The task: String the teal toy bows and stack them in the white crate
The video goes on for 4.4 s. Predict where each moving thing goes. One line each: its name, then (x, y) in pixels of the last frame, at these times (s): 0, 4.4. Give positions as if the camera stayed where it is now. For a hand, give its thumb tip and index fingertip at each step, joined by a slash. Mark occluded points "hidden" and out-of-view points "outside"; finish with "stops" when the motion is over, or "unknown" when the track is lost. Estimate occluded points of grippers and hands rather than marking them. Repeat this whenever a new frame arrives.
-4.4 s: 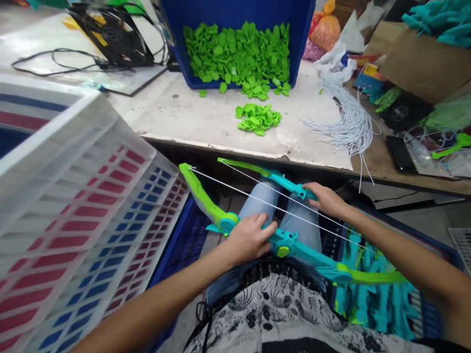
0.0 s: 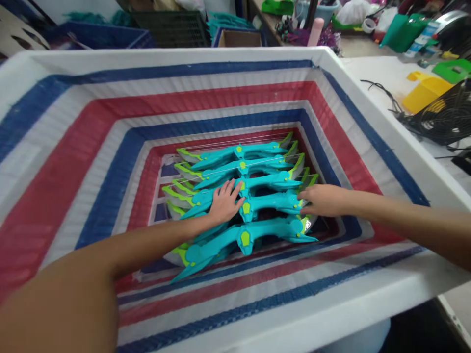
left hand: (244, 197)/(241, 182) outside

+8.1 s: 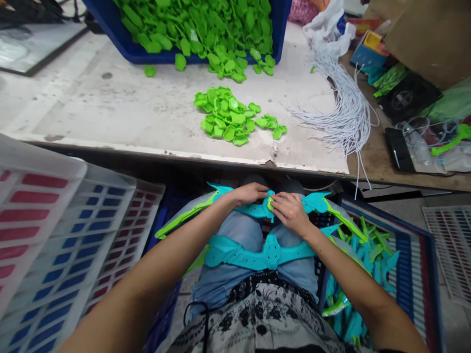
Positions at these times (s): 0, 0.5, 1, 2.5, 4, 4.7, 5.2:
teal and green toy bow: (270, 206) (271, 206) (270, 206) (274, 196) (273, 211) stops
small green plastic cap: hidden hidden (246, 141) (271, 204) hidden hidden hidden
small green plastic cap: hidden hidden hidden hidden (289, 154) (276, 254) (273, 253)
left hand: (273, 196)/(274, 198) (274, 200)/(271, 195) (272, 212)/(273, 197) (272, 197)/(271, 196) (268, 263)/(266, 235) (276, 256)/(274, 249) (279, 250)/(274, 242)
right hand: (271, 210)/(267, 206) (268, 208)/(272, 192) (247, 151)/(245, 148) (273, 209)/(267, 205) (288, 155)/(288, 149) (278, 261)/(272, 256) (271, 259)/(272, 234)

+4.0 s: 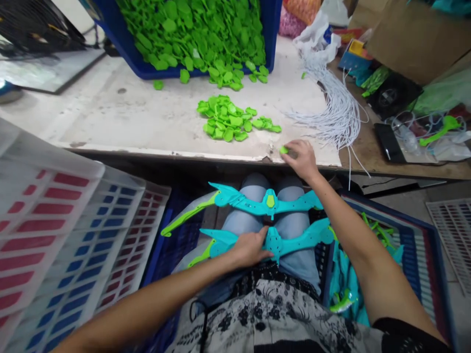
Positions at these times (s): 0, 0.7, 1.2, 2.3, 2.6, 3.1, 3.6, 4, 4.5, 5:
teal and green toy bow: (273, 243) (273, 241) (272, 239) (274, 240) (273, 234) (272, 236) (274, 236) (275, 234) (265, 245) (266, 245)
small green plastic cap: (283, 150) (275, 243) (274, 244) hidden hidden hidden hidden hidden (266, 238) hidden
small green plastic cap: hidden hidden hidden (261, 147) (267, 147) (275, 233) (275, 241) (274, 246) hidden hidden
white bow string: hidden hidden hidden hidden hidden hidden hidden hidden (367, 162) (358, 156)
left hand: (269, 253)/(267, 228) (275, 244)/(273, 240) (278, 240)/(274, 234) (272, 253)/(271, 236) (275, 238)/(269, 229) (276, 233)/(270, 232) (278, 234)/(271, 234) (278, 241)/(270, 232) (255, 252)/(272, 245) (268, 251)/(276, 240)
right hand: (282, 150)/(282, 146) (277, 249)/(272, 244) (271, 250)/(272, 226) (262, 141)/(263, 147) (268, 148)/(265, 144) (277, 239)/(270, 231) (275, 249)/(269, 242) (269, 245)/(276, 222) (345, 193)/(344, 188) (362, 174)/(364, 172)

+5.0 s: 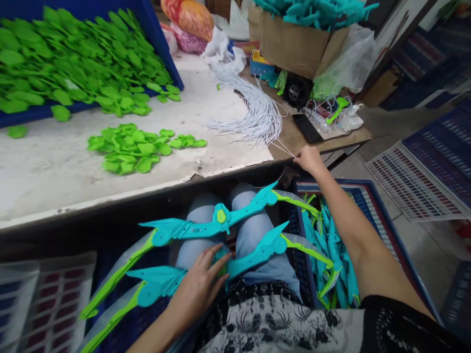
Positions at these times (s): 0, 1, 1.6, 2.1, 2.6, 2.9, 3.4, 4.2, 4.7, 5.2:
teal and green toy bow: (222, 265) (226, 269) (226, 269) (226, 269) (226, 269) (226, 269) (226, 269) (219, 274) (217, 263) (210, 266)
small green plastic cap: hidden hidden hidden hidden hidden hidden hidden (220, 270) (222, 257) (213, 262)
white bow string: (282, 148) (296, 166) (292, 170) (292, 167) (289, 171) (286, 174) (301, 172) (232, 238) stops
white bow string: (285, 146) (303, 163) (297, 165) (302, 157) (300, 158) (287, 164) (294, 157) (302, 171) (298, 176) (296, 174)
left hand: (225, 271)/(232, 255) (301, 220)/(303, 219) (311, 219)/(313, 222) (311, 215)/(313, 218) (309, 213)/(311, 216) (311, 215)/(310, 216) (282, 213)/(284, 216) (273, 259)/(283, 237) (288, 244)/(290, 239) (309, 243)/(314, 242)
right hand: (295, 160)/(296, 159) (316, 215)/(312, 217) (315, 216)/(310, 215) (315, 212)/(311, 212) (314, 212)/(309, 212) (313, 214)/(307, 211) (309, 203)/(307, 203) (326, 223)/(326, 221) (325, 238)/(322, 238) (321, 238)/(317, 238)

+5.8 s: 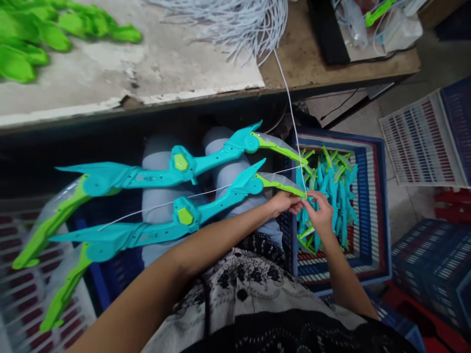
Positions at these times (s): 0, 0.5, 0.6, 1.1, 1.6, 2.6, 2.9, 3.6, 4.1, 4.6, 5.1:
teal and green toy bow: (186, 218) (197, 215) (201, 212) (182, 218) (184, 222) (181, 223) (115, 263) outside hidden hidden outside
small green plastic cap: (185, 216) (195, 214) (198, 212) (182, 217) hidden hidden hidden hidden hidden hidden hidden
white bow string: (293, 118) (164, 240) (147, 259) (139, 293) outside (47, 324) (25, 327) (22, 350) outside outside outside
left hand: (306, 199)/(302, 204) outside outside (1, 341)/(56, 312) unknown
right hand: (304, 200)/(305, 194) (304, 206)/(317, 188) (304, 208)/(312, 189) (151, 248)/(122, 235) (145, 236)/(145, 217) (141, 235)/(147, 212) (143, 237)/(150, 214) outside unknown

